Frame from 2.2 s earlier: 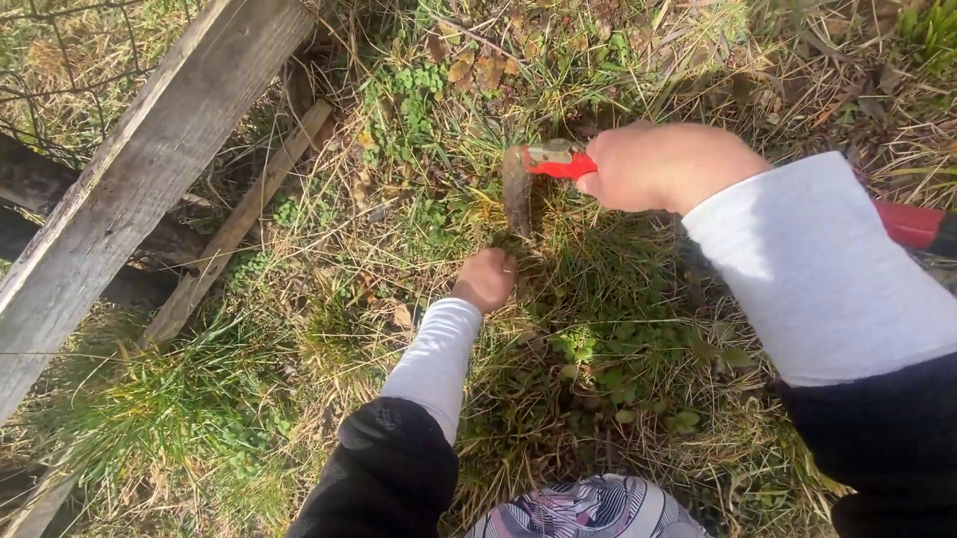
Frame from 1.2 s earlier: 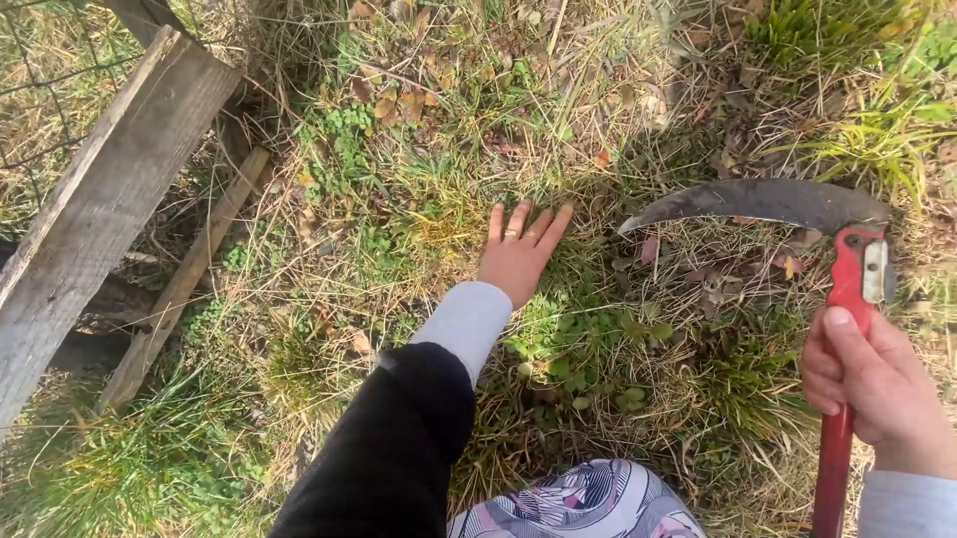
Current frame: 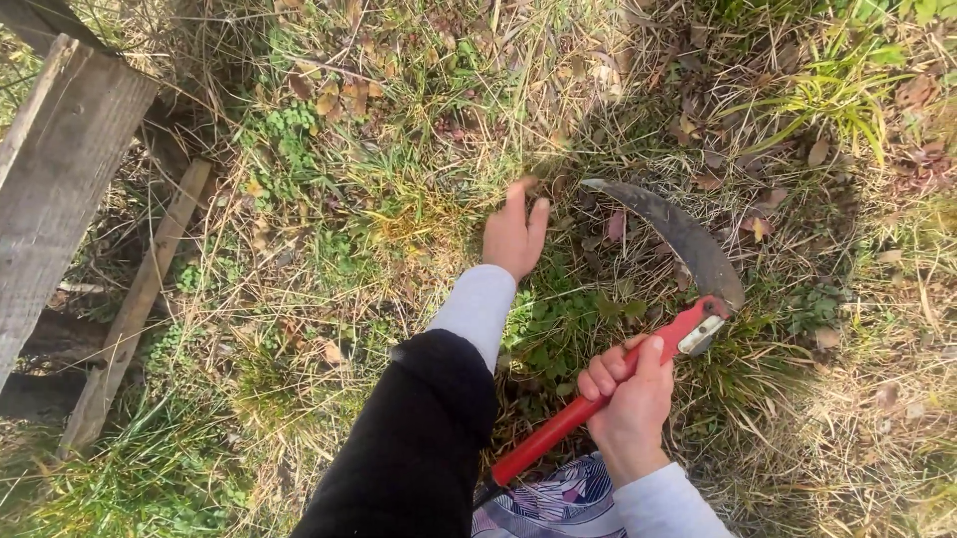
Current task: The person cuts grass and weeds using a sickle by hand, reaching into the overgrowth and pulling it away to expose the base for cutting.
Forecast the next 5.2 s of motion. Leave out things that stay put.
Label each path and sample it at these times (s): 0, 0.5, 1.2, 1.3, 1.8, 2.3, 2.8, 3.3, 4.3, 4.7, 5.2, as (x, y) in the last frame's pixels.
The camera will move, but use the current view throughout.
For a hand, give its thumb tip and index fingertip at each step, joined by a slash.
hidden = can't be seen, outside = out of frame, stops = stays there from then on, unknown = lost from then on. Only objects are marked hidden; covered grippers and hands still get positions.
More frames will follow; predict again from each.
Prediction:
red-handled sickle: (688, 324) (573, 317) (500, 345) (504, 345) (496, 361) (312, 414) (244, 422) (218, 413) (204, 411) (158, 413) (166, 413)
bunch of long green grass: hidden hidden hidden hidden (151, 514) (151, 514) (151, 514) (151, 514) (151, 514) (151, 514) (77, 502)
left hand: (541, 199)/(535, 182) (462, 147)/(502, 154) (465, 125)/(480, 127) (432, 155)/(462, 185) (327, 476)/(319, 500) outside (170, 526)/(165, 507) (142, 462)/(66, 477) (102, 487)/(85, 473) (121, 492)/(117, 464) (109, 500)/(69, 501)
right hand: (651, 334)/(631, 350) (551, 329)/(535, 347) (484, 360)/(460, 391) (491, 360)/(470, 391) (486, 378)/(469, 425) (320, 439)/(317, 466) (258, 445)/(258, 470) (232, 434)/(234, 453) (215, 427)/(217, 449) (170, 432)/(173, 446) (178, 431)/(180, 445)

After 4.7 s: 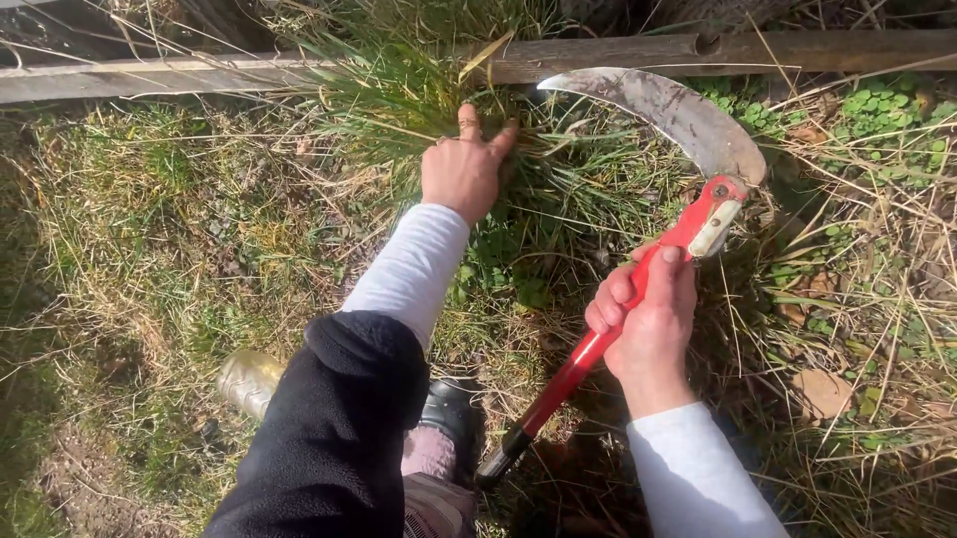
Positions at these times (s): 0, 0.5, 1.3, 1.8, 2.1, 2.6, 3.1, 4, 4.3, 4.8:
red-handled sickle: (703, 217) (700, 226) (577, 101) (622, 228) (690, 252) (599, 200) (646, 350) (775, 342) (761, 320) (586, 151)
bunch of long green grass: (446, 108) (452, 98) (445, 107) (454, 144) (446, 156) (442, 149) (410, 264) hidden hidden hidden
left hand: (493, 159)/(517, 129) (473, 145)/(462, 98) (452, 146)/(462, 141) (482, 183)/(477, 176) (536, 207)/(466, 174) (456, 184)/(458, 176) (419, 287)/(425, 258) (492, 118)/(531, 50) (475, 162)/(430, 55) (429, 163)/(415, 135)
right hand: (672, 245)/(641, 252) (674, 256)/(643, 260) (578, 151)/(587, 170) (607, 295)/(620, 315) (655, 309)/(667, 320) (586, 255)/(591, 266) (619, 417)/(632, 441) (699, 394)/(687, 401) (688, 369)/(683, 397) (564, 210)/(560, 217)

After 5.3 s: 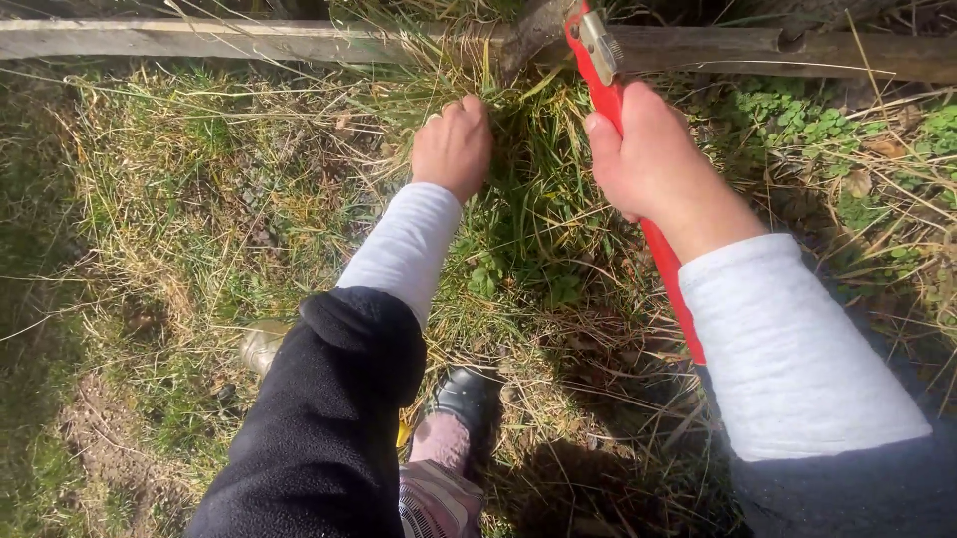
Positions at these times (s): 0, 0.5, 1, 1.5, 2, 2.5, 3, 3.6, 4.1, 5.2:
red-handled sickle: (595, 67) (608, 202) (734, 339) (737, 270) (612, 127) (544, 117) (621, 308) (761, 350) (722, 299) (543, 249)
bunch of dry grass stalks: hidden hidden hidden (409, 106) (425, 105) (430, 112) (399, 195) hidden hidden hidden
left hand: (474, 130)/(470, 127) (481, 162)/(480, 160) (394, 272)/(392, 247) (446, 146)/(479, 91) (429, 139)/(426, 131) (433, 137)/(437, 144) (378, 222)/(387, 224) (521, 156)/(454, 124) (457, 187)/(470, 181) (474, 152)/(446, 125)
right hand: (599, 119)/(606, 125) (597, 265)/(606, 281) (677, 406)/(679, 406) (663, 338)/(673, 358) (576, 189)/(580, 202) (541, 176)/(553, 190) (596, 374)/(608, 382) (686, 395)/(684, 419) (654, 337)/(653, 357) (516, 280)/(518, 295)

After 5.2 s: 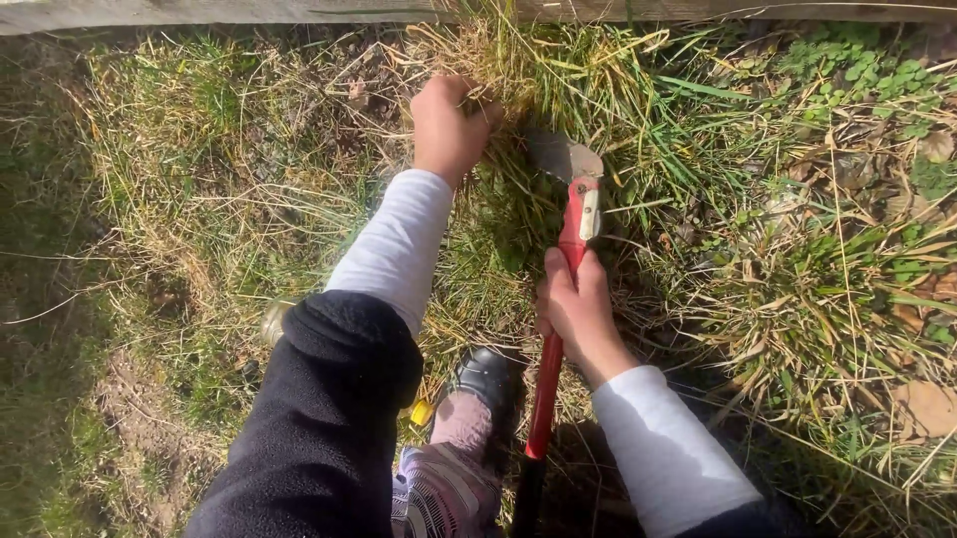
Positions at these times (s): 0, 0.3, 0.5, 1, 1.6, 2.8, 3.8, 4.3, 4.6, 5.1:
red-handled sickle: (579, 217) (624, 308) (706, 291) (752, 256) (630, 114) (615, 174) (864, 360) (790, 248) (794, 213) (682, 166)
left hand: (503, 110)/(472, 82) (388, 222)/(378, 225) (365, 270)/(323, 220) (512, 17)/(407, 19) (488, 33)/(413, 2) (497, 80)/outside (627, 119)/(530, 78) (538, 88)/(541, 103) (565, 122)/(546, 137) (532, 96)/(531, 107)
right hand: (549, 251)/(551, 266) (588, 350)/(591, 378) (642, 319)/(632, 350) (681, 283)/(668, 306) (586, 163)/(591, 173) (575, 224)/(581, 224) (753, 385)/(751, 390) (704, 280)/(702, 300) (703, 252)/(705, 274) (629, 207)/(636, 213)

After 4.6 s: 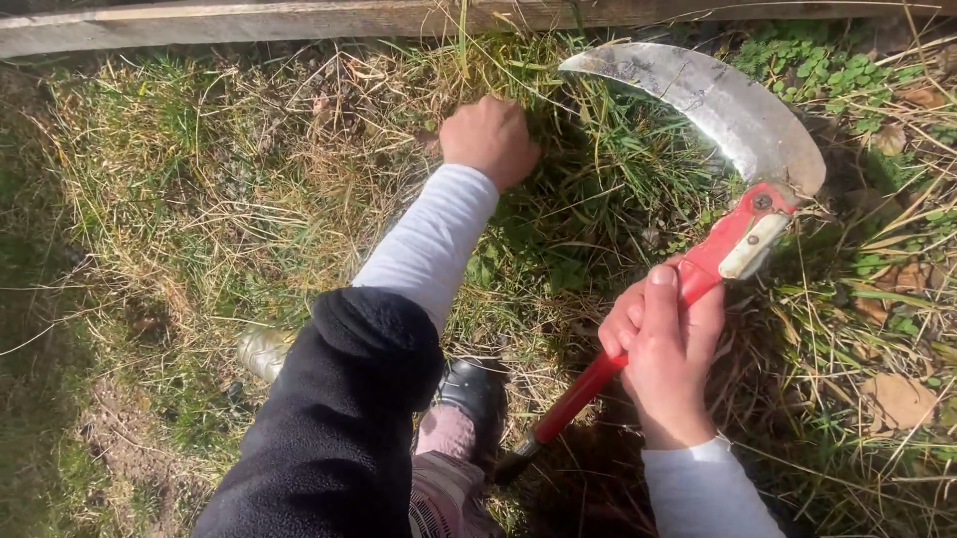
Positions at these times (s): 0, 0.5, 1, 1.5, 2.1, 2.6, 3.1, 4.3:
red-handled sickle: (745, 227) (640, 178) (604, 215) (593, 283) (570, 400) (815, 361) (834, 330) (655, 139)
left hand: (526, 136)/(507, 152) (491, 111)/(491, 122) (479, 121)/(482, 137) (479, 190)/(481, 191) (358, 356)/(353, 349) (516, 116)/(576, 47) (565, 108)/(609, 44) (504, 101)/(515, 86)
right hand: (660, 268)/(663, 290) (591, 221)/(598, 226) (564, 256)/(565, 250) (558, 320)/(558, 318) (541, 450)/(543, 441) (713, 384)/(711, 399) (734, 354)/(723, 373) (614, 193)/(623, 200)

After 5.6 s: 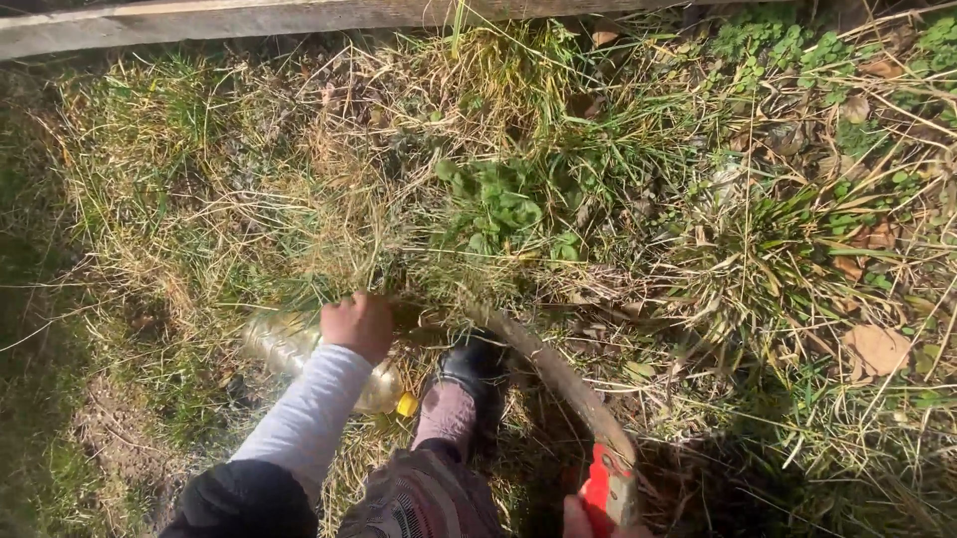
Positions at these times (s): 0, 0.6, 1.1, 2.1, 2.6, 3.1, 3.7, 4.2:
red-handled sickle: hidden (766, 329) (658, 255) (572, 274) (546, 366) (608, 311) (435, 261) (439, 203)
clump of leafy green weeds: (501, 206) (501, 206) (501, 206) (543, 179) (471, 256) (368, 294) (329, 302) (329, 302)
left hand: (383, 321)/(372, 307) (565, 190)/(483, 117) (478, 97)/(499, 100) (474, 94)/(505, 114) (410, 180)/(434, 201) (340, 246)/(334, 244) (286, 239)/(282, 228) (254, 258)/(252, 247)

